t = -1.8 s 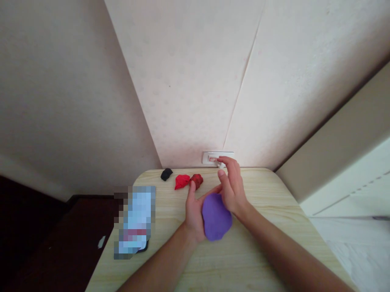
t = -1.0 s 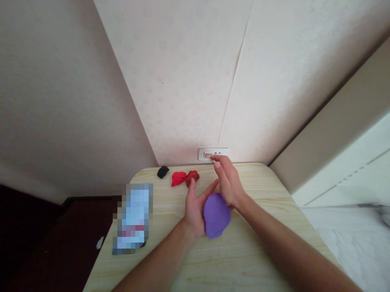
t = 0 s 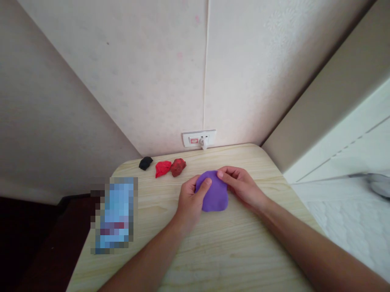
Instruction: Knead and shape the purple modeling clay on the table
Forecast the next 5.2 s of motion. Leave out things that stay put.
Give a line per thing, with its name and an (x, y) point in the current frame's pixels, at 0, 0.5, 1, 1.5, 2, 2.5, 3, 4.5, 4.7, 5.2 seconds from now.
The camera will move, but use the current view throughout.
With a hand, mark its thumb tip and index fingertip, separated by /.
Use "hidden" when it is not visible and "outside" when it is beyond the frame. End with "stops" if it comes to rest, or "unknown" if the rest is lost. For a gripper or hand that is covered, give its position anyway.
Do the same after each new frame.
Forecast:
purple modeling clay: (213, 191) (213, 195) (214, 198) (208, 196) (213, 204) (217, 202) (218, 193) stops
left hand: (211, 179)/(213, 180) (208, 178)/(210, 185) (210, 178)/(210, 188) (203, 176)/(204, 186) (206, 179)/(206, 191) (207, 178)/(210, 189) (213, 180)/(215, 182) (217, 185)/(217, 189) (215, 184)/(218, 186) (215, 184)/(215, 186)
right hand: (217, 174)/(217, 180) (213, 177)/(215, 186) (215, 174)/(221, 190) (210, 191)/(210, 197) (212, 184)/(216, 198) (216, 176)/(226, 192) (217, 175)/(217, 180) (215, 181)/(215, 179) (215, 182)/(216, 183) (216, 180)/(218, 183)

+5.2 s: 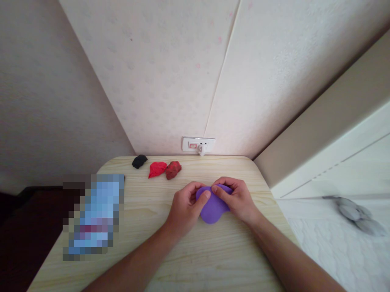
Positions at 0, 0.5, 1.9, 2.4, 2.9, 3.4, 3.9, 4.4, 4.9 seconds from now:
purple modeling clay: (213, 204) (212, 202) (214, 192) (211, 190) (215, 201) (213, 212) (213, 212) (212, 210) (210, 210)
left hand: (210, 192)/(209, 194) (209, 191)/(207, 196) (211, 191)/(209, 187) (206, 186)/(207, 180) (210, 189)/(210, 191) (209, 191)/(210, 198) (210, 192)/(212, 195) (211, 194)/(212, 193) (210, 190)/(210, 191)
right hand: (211, 188)/(212, 191) (212, 187)/(210, 192) (214, 181)/(213, 188) (215, 186)/(214, 186) (214, 188)/(215, 189) (211, 193)/(210, 192) (209, 193)/(209, 192) (210, 191)/(210, 192) (211, 190)/(209, 190)

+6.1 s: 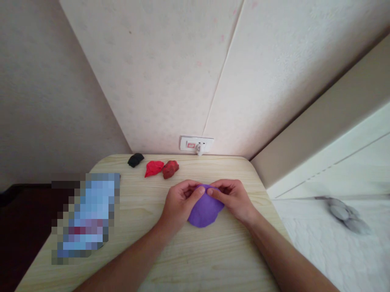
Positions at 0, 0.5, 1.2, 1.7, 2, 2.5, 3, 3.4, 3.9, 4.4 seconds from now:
left hand: (206, 188)/(205, 188) (207, 188)/(208, 193) (206, 188)/(207, 192) (208, 190)/(207, 193) (205, 187)/(206, 193) (209, 191)/(208, 193) (208, 192)/(207, 189) (204, 187)/(205, 192) stops
right hand: (209, 192)/(207, 190) (208, 189)/(206, 190) (209, 186)/(207, 191) (208, 188)/(208, 194) (210, 186)/(209, 195) (207, 191)/(205, 192) (206, 192)/(206, 192) (208, 188)/(206, 192) (210, 184)/(210, 193) (208, 192)/(208, 198)

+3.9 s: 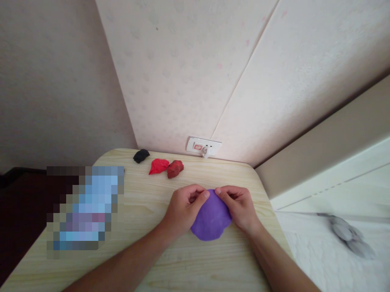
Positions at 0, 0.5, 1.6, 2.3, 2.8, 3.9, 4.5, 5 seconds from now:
purple modeling clay: (211, 215) (209, 207) (211, 206) (211, 207) (210, 201) (211, 209) (209, 214) (206, 213)
right hand: (216, 189)/(214, 197) (212, 197)/(212, 203) (221, 185)/(217, 199) (222, 185)/(217, 194) (213, 196)/(208, 195) (217, 189)/(214, 191) (212, 195)/(211, 196) (211, 196)/(210, 197)

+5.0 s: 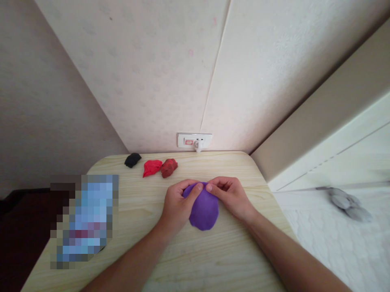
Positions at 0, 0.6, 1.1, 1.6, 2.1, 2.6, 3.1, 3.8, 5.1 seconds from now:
purple modeling clay: (203, 206) (204, 206) (205, 205) (202, 200) (205, 197) (206, 201) (206, 200) (207, 200) (202, 193)
left hand: (203, 184)/(204, 186) (205, 186)/(205, 191) (206, 187)/(204, 189) (202, 183)/(200, 187) (206, 188)/(204, 190) (208, 189)/(205, 197) (205, 186)/(203, 190) (205, 186)/(206, 187) (196, 179)/(199, 179)
right hand: (205, 190)/(206, 190) (206, 188)/(207, 190) (206, 188)/(207, 189) (209, 183)/(206, 188) (208, 185)/(206, 186) (207, 189)/(208, 193) (209, 183)/(209, 189) stops

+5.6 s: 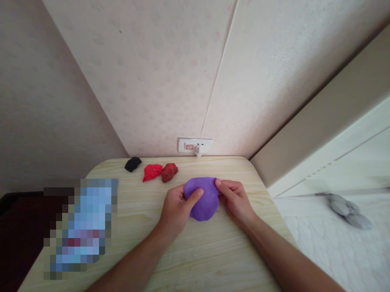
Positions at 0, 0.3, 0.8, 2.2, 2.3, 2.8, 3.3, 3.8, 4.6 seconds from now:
purple modeling clay: (202, 199) (201, 199) (199, 197) (208, 200) (208, 200) (211, 199) (210, 197) (210, 199) (209, 201)
left hand: (204, 189)/(204, 189) (204, 189)/(205, 190) (202, 187)/(203, 187) (208, 192)/(208, 193) (208, 192)/(207, 194) (209, 193)/(207, 197) (204, 189)/(206, 193) (203, 187)/(205, 193) (210, 195)/(206, 195)
right hand: (216, 181)/(211, 192) (216, 182)/(211, 191) (212, 185)/(210, 195) (209, 187)/(212, 197) (210, 187)/(210, 196) (209, 188)/(207, 189) (207, 195)/(205, 191) (207, 197)/(205, 193) (211, 187)/(209, 194)

